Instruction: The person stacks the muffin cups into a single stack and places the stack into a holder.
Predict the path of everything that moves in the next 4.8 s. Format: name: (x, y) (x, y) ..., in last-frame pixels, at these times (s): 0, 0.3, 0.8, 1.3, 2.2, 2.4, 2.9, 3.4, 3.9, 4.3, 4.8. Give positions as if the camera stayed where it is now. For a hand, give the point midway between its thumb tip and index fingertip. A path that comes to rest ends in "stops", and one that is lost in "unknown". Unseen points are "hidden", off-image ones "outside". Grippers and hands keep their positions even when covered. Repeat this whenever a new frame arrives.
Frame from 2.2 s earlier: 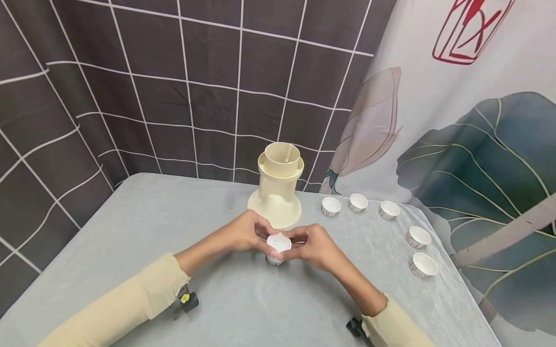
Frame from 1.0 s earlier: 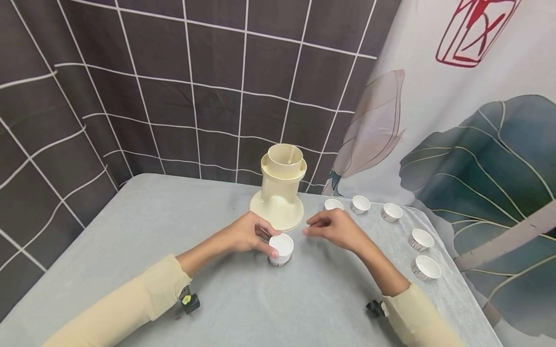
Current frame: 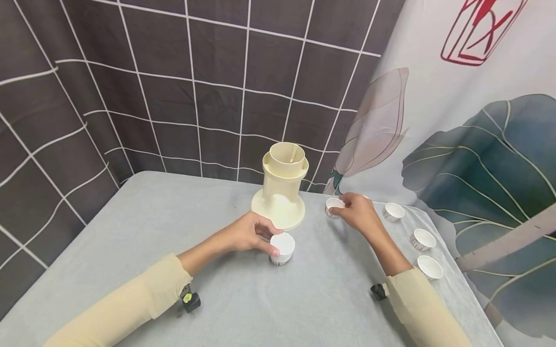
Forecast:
white paper muffin cup: (334, 206) (335, 205) (333, 206) (329, 206) (306, 219) (300, 222) (289, 231) (283, 238) stops
right hand: (338, 205) (336, 206) (336, 208) (331, 207) (307, 220) (303, 224) (293, 232) (287, 240) (286, 246) stops

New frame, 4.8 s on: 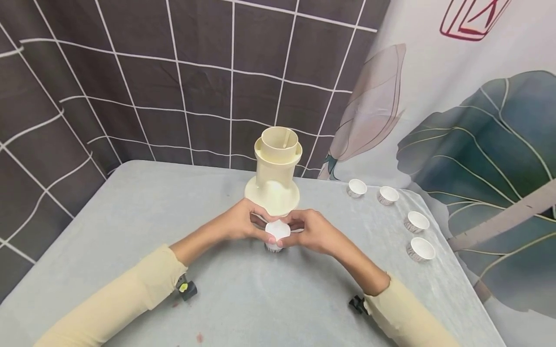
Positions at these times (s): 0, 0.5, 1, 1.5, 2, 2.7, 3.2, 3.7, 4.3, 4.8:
white paper muffin cup: (421, 250) (421, 250) (421, 250) (421, 250) (421, 249) (399, 231) (365, 212) (332, 211) (297, 219) (281, 224)
right hand: (282, 238) (287, 236) (326, 226) (395, 225) (423, 250) (403, 229) (367, 212) (333, 211) (297, 218) (283, 223)

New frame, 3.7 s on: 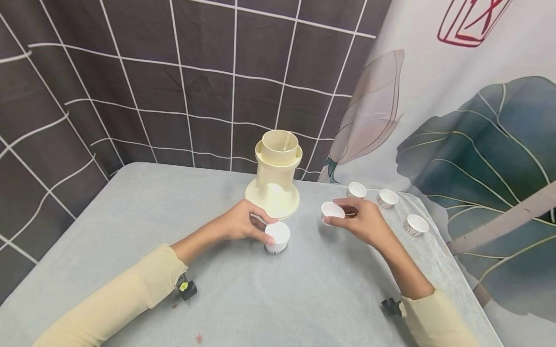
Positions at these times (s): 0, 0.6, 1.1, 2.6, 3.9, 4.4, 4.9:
white paper muffin cup: (332, 213) (297, 220) (281, 225) (278, 231) hidden hidden hidden
white paper muffin cup: (356, 191) (356, 191) (356, 191) (356, 191) (354, 190) (344, 191) (301, 212)
right hand: (333, 213) (297, 219) (283, 224) (281, 235) (358, 185) (348, 187) (305, 212)

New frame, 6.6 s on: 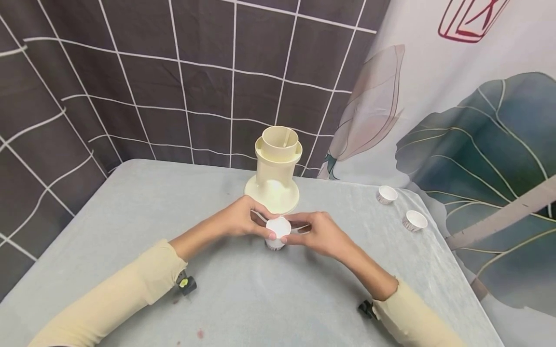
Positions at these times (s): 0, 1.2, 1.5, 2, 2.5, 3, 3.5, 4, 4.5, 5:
white paper muffin cup: (414, 221) (413, 219) (413, 218) (381, 213) (328, 213) (283, 221) (281, 229) stops
right hand: (286, 230) (420, 214) (420, 218) (383, 212) (326, 211) (285, 220) (280, 229) (283, 230) stops

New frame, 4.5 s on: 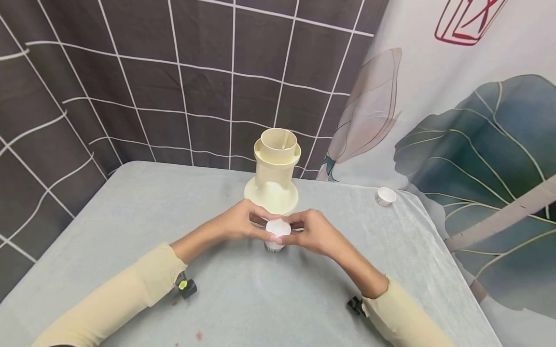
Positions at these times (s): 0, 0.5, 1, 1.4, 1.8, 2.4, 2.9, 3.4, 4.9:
white paper muffin cup: (385, 197) (385, 197) (385, 197) (384, 194) (384, 193) (366, 188) (327, 192) (289, 209) (277, 229)
right hand: (281, 234) (285, 232) (345, 196) (387, 190) (392, 194) (368, 187) (328, 191) (290, 209) (280, 231)

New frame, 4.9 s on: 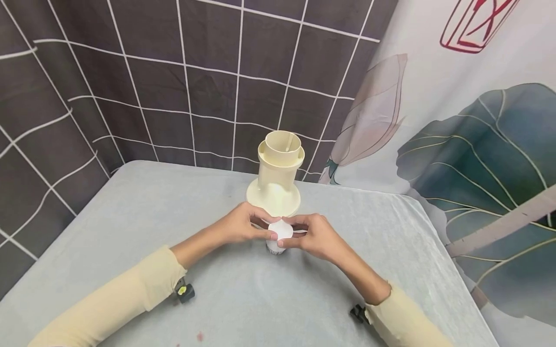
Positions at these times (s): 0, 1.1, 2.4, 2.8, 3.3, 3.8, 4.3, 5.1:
stack of white muffin cups: (279, 237) (285, 204) (285, 135) (279, 172) (279, 172) (313, 212) (316, 215) (308, 138)
left hand: (281, 232) (286, 199) (287, 127) (281, 131) (256, 141) (277, 205) (320, 215) (313, 131)
right hand: (283, 234) (292, 202) (292, 129) (293, 133) (322, 154) (325, 219) (325, 221) (321, 127)

